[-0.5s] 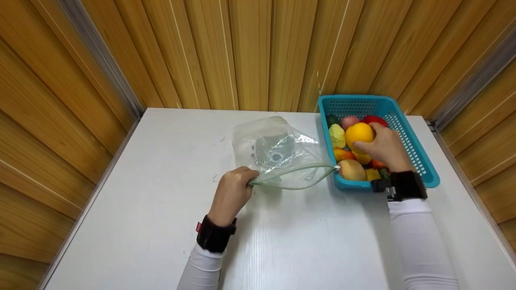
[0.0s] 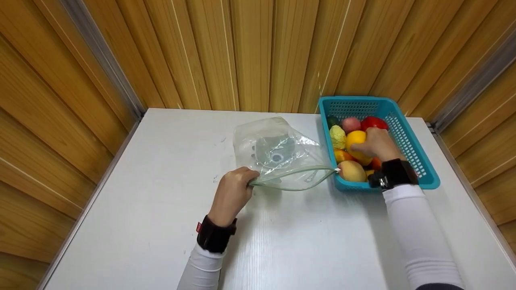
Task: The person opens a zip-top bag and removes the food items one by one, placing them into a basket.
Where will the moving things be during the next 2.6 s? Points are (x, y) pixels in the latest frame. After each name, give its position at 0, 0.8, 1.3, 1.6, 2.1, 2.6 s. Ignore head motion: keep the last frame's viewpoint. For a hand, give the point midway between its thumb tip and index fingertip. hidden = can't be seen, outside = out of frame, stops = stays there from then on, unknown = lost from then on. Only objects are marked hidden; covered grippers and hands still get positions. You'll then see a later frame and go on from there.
left hand: (255, 183) (256, 184) (255, 182) (255, 178) (254, 168) unknown
right hand: (361, 147) (362, 143) (360, 143) (351, 152) (338, 161) unknown

